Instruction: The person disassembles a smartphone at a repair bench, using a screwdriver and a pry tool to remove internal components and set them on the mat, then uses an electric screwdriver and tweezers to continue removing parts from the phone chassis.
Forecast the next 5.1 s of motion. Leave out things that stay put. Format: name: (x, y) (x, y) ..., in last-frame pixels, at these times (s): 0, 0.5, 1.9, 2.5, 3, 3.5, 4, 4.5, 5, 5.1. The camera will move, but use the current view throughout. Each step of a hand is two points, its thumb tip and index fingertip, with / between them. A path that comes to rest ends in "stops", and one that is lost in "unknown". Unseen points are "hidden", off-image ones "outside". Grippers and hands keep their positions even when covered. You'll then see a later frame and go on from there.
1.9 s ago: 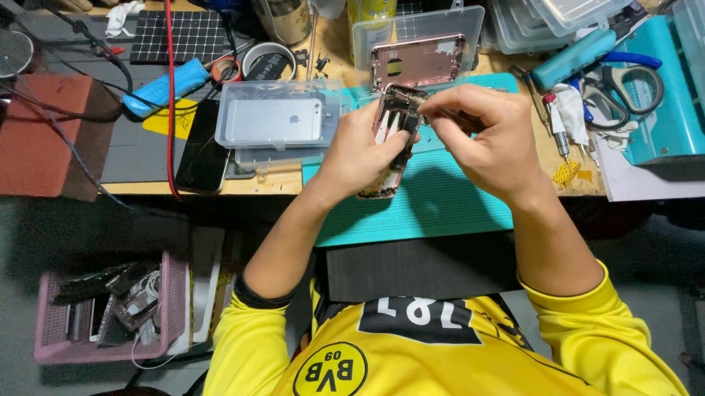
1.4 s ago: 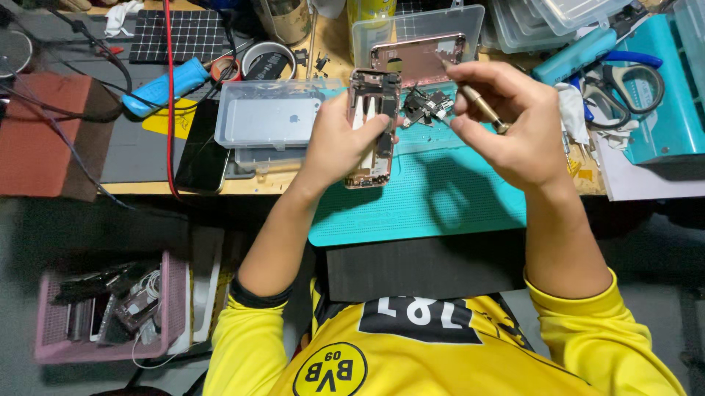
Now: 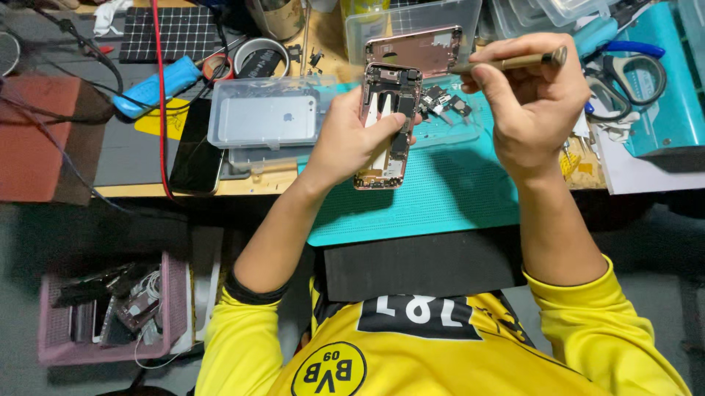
opened rose-gold phone chassis: (386, 128) (389, 131) (373, 102) (377, 110) (379, 114) stops
gold precision screwdriver: (509, 63) (474, 78) (432, 81) (446, 93) (451, 85) (450, 87) stops
left hand: (401, 116)/(406, 100) (404, 120)/(409, 101) (374, 105)/(386, 63) (380, 111)/(390, 91) (384, 111)/(396, 88) (386, 113)/(395, 97) stops
right hand: (484, 67)/(507, 54) (455, 84)/(490, 68) (443, 73)/(430, 89) (434, 89)/(429, 83) (434, 84)/(435, 77) (438, 91)/(439, 81) (437, 92)/(437, 81) (435, 92)/(437, 81) (431, 93)/(436, 77) (434, 89)/(430, 79)

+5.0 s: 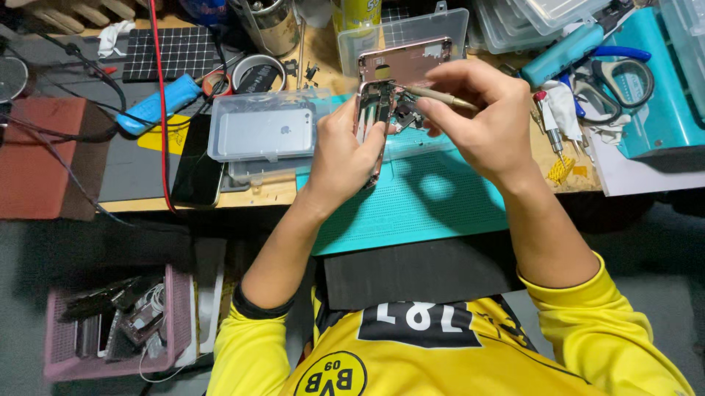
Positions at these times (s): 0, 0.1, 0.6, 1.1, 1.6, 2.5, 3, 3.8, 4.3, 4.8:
opened rose-gold phone chassis: (374, 125) (373, 126) (356, 135) (356, 138) (359, 140) (375, 119) (392, 117) (396, 114) (393, 113) (381, 126)
gold precision screwdriver: (439, 97) (440, 97) (463, 90) (434, 102) (435, 102) (458, 102) (472, 95) (470, 98) (474, 102) (458, 99)
left hand: (381, 122)/(388, 108) (379, 123)/(386, 109) (371, 120)/(377, 104) (370, 126)/(376, 100) (374, 127)/(380, 107) (378, 125)/(385, 101) (395, 124)/(402, 95) (400, 120)/(410, 94) (397, 119)/(406, 97) (390, 116)/(398, 96)
right hand: (424, 101)/(429, 86) (427, 97)/(423, 89) (455, 90)/(464, 82) (430, 101)/(429, 91) (429, 102)/(428, 90) (437, 95)/(434, 102) (448, 94)/(446, 89) (452, 95)/(453, 90) (455, 98)/(455, 84) (441, 102)/(445, 81)

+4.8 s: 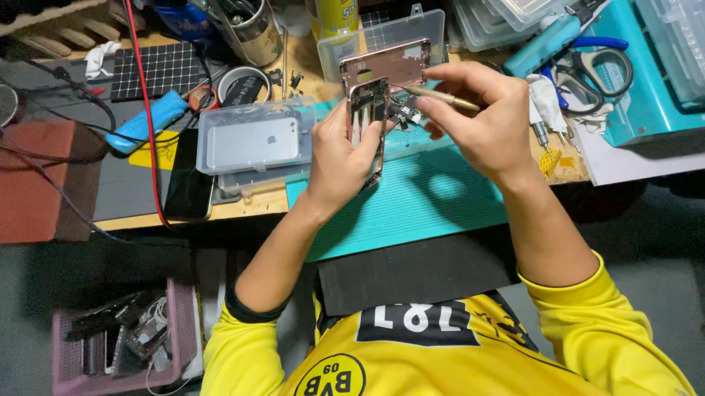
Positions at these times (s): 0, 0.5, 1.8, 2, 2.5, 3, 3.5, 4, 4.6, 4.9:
opened rose-gold phone chassis: (368, 129) (364, 136) (352, 147) (353, 147) (345, 138) (334, 140) (364, 141) (371, 140) stops
gold precision screwdriver: (443, 98) (441, 100) (432, 102) (436, 100) (452, 77) (421, 83) (464, 112) (474, 116) hidden hidden
curved metal tweezers: hidden hidden hidden hidden hidden hidden hidden hidden (456, 98) (440, 110)
left hand: (377, 119)/(383, 99) (374, 124)/(379, 106) (365, 134)/(373, 110) (366, 134)/(373, 110) (356, 125)/(360, 104) (346, 124)/(349, 108) (379, 127)/(384, 110) (382, 119)/(391, 105) stops
right hand: (426, 102)/(428, 81) (424, 107)/(425, 86) (423, 101)/(420, 94) (426, 100)/(424, 98) (432, 76)/(437, 83) (417, 83)/(420, 82) (457, 124)/(470, 120) (473, 127)/(493, 120) (456, 105)/(463, 101) (431, 114)/(431, 99)

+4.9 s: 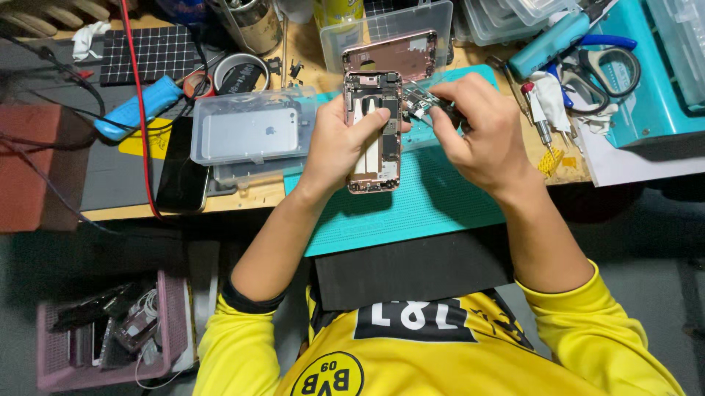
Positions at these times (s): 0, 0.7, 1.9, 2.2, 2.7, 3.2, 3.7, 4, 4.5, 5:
opened rose-gold phone chassis: (372, 132) (376, 131) (372, 133) (369, 138) (369, 143) (371, 140) (371, 140) (369, 140) (364, 145) (360, 151)
curved metal tweezers: (443, 106) (439, 106) (422, 106) (425, 110) (416, 114) (423, 98) (410, 95) (404, 95) (399, 99) (399, 105)
left hand: (386, 110)/(393, 100) (387, 110)/(396, 99) (383, 111)/(394, 99) (382, 106)/(389, 104) (381, 106)/(385, 102) (382, 104)/(384, 97) (383, 106)/(383, 94) (379, 105)/(379, 92) (369, 94)/(374, 95) (364, 98)/(373, 104)
right hand: (434, 109)/(434, 93) (434, 106)/(438, 97) (425, 110)/(430, 101) (423, 114)/(430, 106) (416, 120)/(425, 112) (424, 112)/(422, 85) (418, 105)/(412, 91) (414, 108)/(406, 90) (407, 111)/(403, 98) (409, 108)/(399, 109)

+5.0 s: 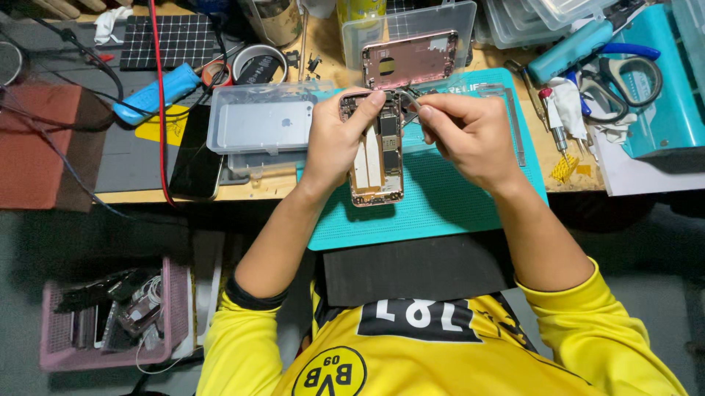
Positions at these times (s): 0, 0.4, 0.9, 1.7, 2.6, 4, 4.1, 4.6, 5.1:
opened rose-gold phone chassis: (372, 148) (375, 149) (374, 148) (378, 147) (378, 150) (306, 117) (308, 118) (370, 120) (413, 125)
curved metal tweezers: (414, 105) (411, 107) (414, 106) (411, 106) (414, 109) (397, 132) (395, 133) (457, 94) (474, 95)
left hand: (380, 95)/(388, 103) (380, 98)/(387, 104) (372, 95)/(384, 100) (374, 95)/(386, 100) (367, 95)/(384, 103) (263, 64)/(293, 70) (267, 63)/(295, 69) (335, 63)/(367, 73) (375, 86)/(406, 87)
right hand: (423, 108)/(413, 108) (419, 112)/(415, 103) (424, 113)/(418, 107) (421, 114)/(413, 120) (425, 114)/(414, 120) (395, 132)/(399, 135) (394, 133)/(399, 131) (441, 101)/(460, 112) (444, 106)/(445, 108)

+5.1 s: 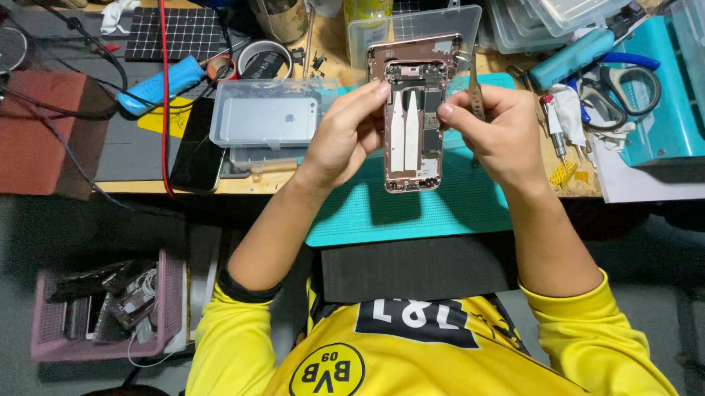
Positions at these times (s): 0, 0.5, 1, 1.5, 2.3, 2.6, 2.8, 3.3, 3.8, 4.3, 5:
opened rose-gold phone chassis: (414, 126) (417, 131) (401, 146) (400, 155) (398, 157) stops
curved metal tweezers: (476, 99) (479, 105) (474, 112) (443, 112) (434, 111) (432, 111) (427, 112) (426, 114) (425, 119) stops
left hand: (379, 86)/(409, 88) (391, 109)/(414, 98) (394, 109)/(403, 111) (402, 114)/(407, 115) (399, 116)/(406, 115) (399, 112)/(400, 120) (396, 111)/(396, 123) (396, 112)/(400, 118) stops
right hand: (446, 109)/(446, 111) (446, 112)/(446, 110) (459, 116)/(465, 87) (443, 117)/(443, 97) (439, 122)/(438, 100) (438, 122)/(437, 101) (434, 125)/(433, 104) (435, 126)/(431, 107) (433, 124)/(429, 103) stops

